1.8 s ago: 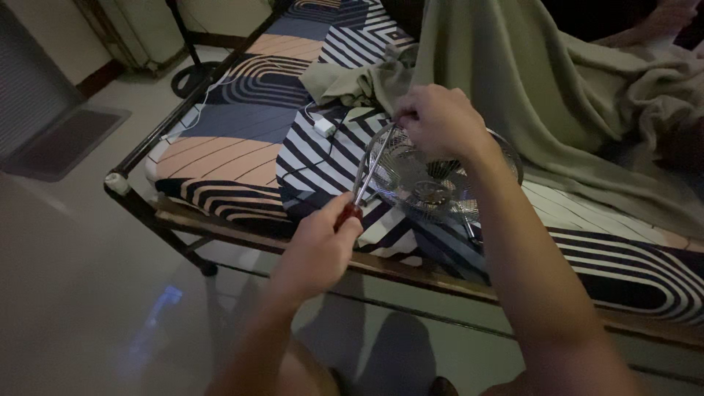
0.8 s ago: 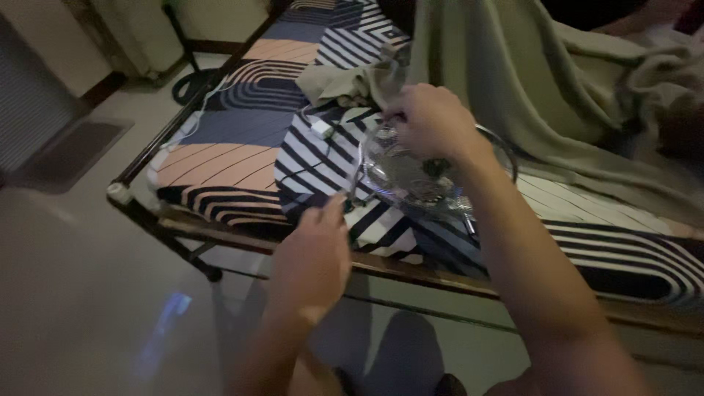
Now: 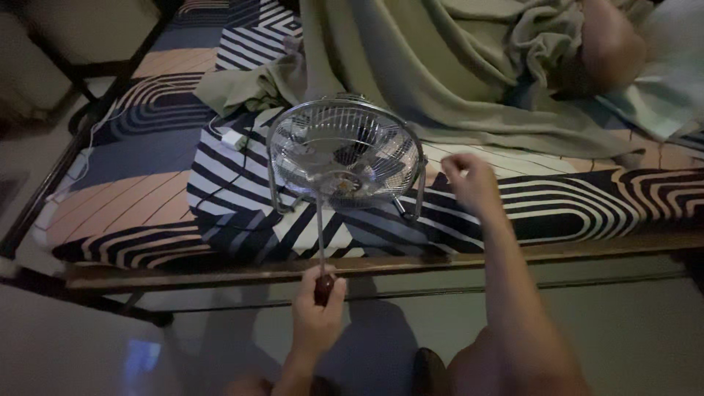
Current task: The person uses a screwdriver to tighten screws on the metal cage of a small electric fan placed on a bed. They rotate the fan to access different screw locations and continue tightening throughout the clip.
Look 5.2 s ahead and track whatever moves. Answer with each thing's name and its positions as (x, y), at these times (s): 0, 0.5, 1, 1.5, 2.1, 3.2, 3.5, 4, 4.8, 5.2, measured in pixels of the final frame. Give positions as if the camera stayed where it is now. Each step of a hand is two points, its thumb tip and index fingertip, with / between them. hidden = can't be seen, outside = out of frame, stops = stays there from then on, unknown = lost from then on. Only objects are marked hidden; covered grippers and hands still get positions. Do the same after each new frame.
screwdriver with red and black handle: (322, 270) (333, 273) (328, 272) (285, 245) (323, 105) (352, 78) (347, 84) (343, 95) (337, 86) (335, 76)
left hand: (339, 279)/(333, 272) (349, 282)/(343, 278) (344, 283)/(339, 279) (309, 250)/(301, 253) (328, 129)/(325, 122) (349, 112)/(347, 96) (347, 113)/(342, 92) (346, 113)/(339, 94) (342, 110)/(335, 90) (340, 96)/(335, 84)
right hand: (444, 162)/(443, 159) (408, 186)/(413, 183) (417, 172)/(421, 169) (446, 192)/(437, 200) (387, 209)/(386, 205) (390, 182)/(390, 183) (388, 191)/(392, 184) (388, 188)/(390, 184) (381, 174)/(380, 170) (384, 177)/(383, 171)

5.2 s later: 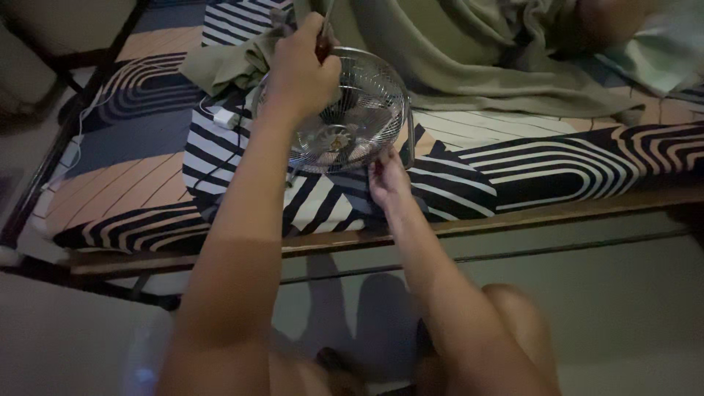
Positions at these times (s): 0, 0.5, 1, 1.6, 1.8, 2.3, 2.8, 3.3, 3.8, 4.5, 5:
screwdriver with red and black handle: (324, 31) (309, 34) (312, 40) (312, 35) (289, 58) (312, 199) (316, 205) (343, 211) (365, 210) (363, 201) (363, 197)
left hand: (330, 53)/(325, 41) (316, 61)/(317, 52) (317, 68)/(320, 58) (319, 65)/(323, 53) (302, 86)/(303, 53) (330, 210)/(330, 204) (332, 214)/(333, 213) (351, 205)/(368, 220) (362, 195)/(382, 200) (361, 187)/(377, 171) (362, 184)/(384, 180)
right hand: (383, 146)/(383, 139) (376, 172)/(383, 165) (380, 166)/(376, 161) (381, 164)/(374, 162) (382, 163)/(375, 160) (379, 166)/(374, 161) (382, 179)/(381, 169) (424, 134)/(423, 137) (412, 142)/(412, 138) (388, 158)/(382, 150) (386, 157)/(382, 154)

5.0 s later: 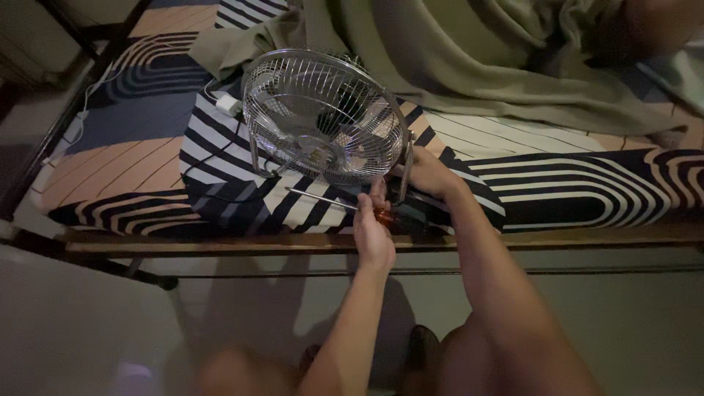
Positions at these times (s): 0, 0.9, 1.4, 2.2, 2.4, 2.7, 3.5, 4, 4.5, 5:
screwdriver with red and black handle: (359, 209) (361, 209) (357, 208) (352, 204) (352, 206) (348, 229) (359, 255) (358, 244) stops
left hand: (359, 195)/(382, 193) (360, 196)/(381, 190) (361, 195)/(379, 202) (356, 191)/(377, 199) (354, 193)/(374, 199) (351, 214)/(377, 217) (361, 256)/(366, 230) (362, 240)/(363, 217) (359, 239)/(364, 219) (358, 235)/(369, 239)

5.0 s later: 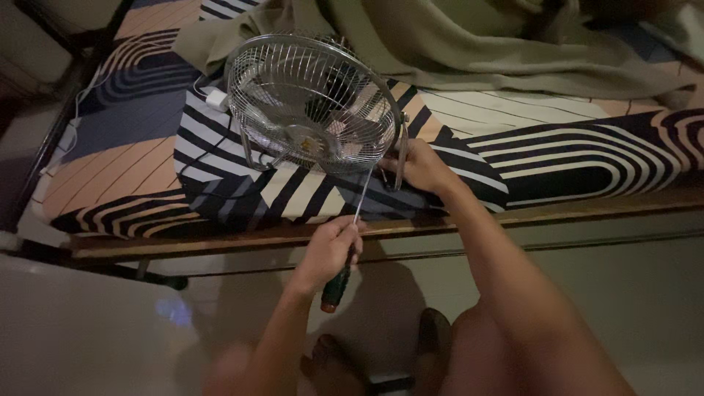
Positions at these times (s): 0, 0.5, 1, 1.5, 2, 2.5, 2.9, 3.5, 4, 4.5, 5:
screwdriver with red and black handle: (353, 231) (350, 235) (346, 227) (349, 234) (345, 226) (356, 233) (348, 220) (351, 235) (337, 233) (344, 243) (339, 242)
left hand: (353, 224)/(366, 226) (353, 218)/(364, 232) (356, 216)/(349, 232) (351, 210)/(362, 222) (354, 214)/(350, 221) (361, 210)/(369, 223) (359, 210)/(350, 216) (365, 194)/(369, 207) (366, 197)/(357, 206) stops
right hand: (379, 163)/(376, 157) (379, 159)/(372, 156) (380, 161)/(375, 156) (382, 161)/(376, 153) (380, 163)/(379, 159) (380, 164)/(377, 159) (377, 166)/(376, 154) (384, 153)/(381, 156) (388, 151)/(388, 160) (383, 159)/(379, 163) (385, 156)/(381, 162)

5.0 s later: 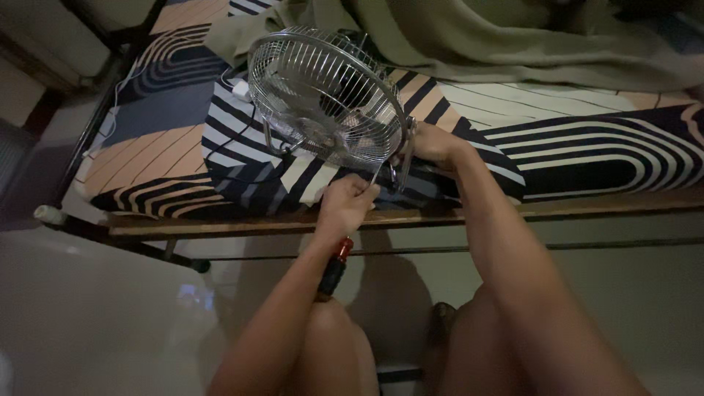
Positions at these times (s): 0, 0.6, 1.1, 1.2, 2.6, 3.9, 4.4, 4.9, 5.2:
left hand: (378, 187)/(372, 194) (341, 264)/(333, 274) (336, 249)/(334, 261) (335, 242)/(346, 257) (342, 241)/(339, 266) (336, 248)/(340, 260) (336, 246)/(343, 264) (336, 247)/(343, 254) (336, 238)/(345, 263)

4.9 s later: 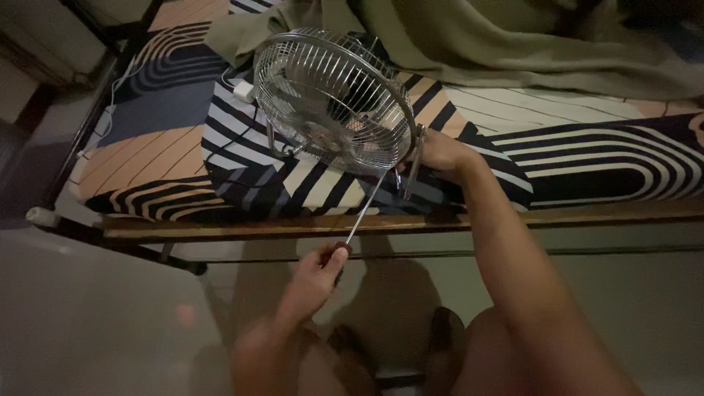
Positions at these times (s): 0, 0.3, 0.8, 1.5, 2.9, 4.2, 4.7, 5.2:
screwdriver with red and black handle: (348, 242) (351, 242) (352, 241) (349, 242) (346, 241) (358, 241) (356, 244) (364, 219)
left hand: (342, 250)/(347, 256) (342, 240)/(350, 266) (348, 251)/(343, 253) (334, 246)/(346, 259) (337, 248)/(343, 260) (356, 250)/(357, 268) (355, 251)/(362, 255) (361, 227)/(372, 230)
right hand: (397, 155)/(396, 159) (397, 155)/(397, 162) (398, 157)/(399, 163) (396, 155)/(395, 160) (396, 156)/(397, 164) (393, 154)/(391, 157) (416, 154)/(407, 133) (411, 140)/(410, 101)

